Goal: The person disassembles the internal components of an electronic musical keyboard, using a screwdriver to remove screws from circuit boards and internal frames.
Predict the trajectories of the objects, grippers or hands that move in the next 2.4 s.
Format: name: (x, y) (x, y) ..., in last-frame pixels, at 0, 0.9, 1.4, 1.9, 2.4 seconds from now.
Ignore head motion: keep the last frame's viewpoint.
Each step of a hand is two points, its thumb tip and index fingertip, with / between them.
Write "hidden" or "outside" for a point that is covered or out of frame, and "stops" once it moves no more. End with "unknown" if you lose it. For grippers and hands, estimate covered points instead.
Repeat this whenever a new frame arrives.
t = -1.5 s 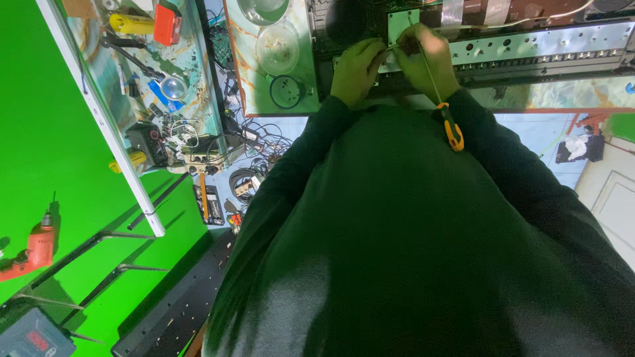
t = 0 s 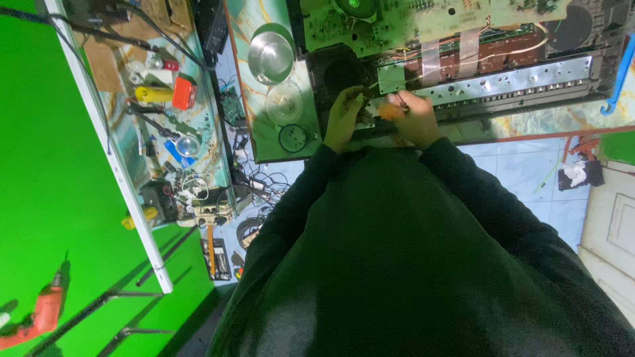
orange and black handled screwdriver: (389, 110) (376, 102) (382, 118) (391, 123) (423, 113)
left hand: (360, 100)/(362, 89) (366, 110)/(367, 98) (359, 114)/(366, 107) (394, 121)/(388, 111) (393, 120)/(387, 106)
right hand: (393, 98)/(396, 110) (428, 119)/(428, 114) (435, 124)/(432, 119) (433, 135)/(430, 126) (419, 118)/(419, 114)

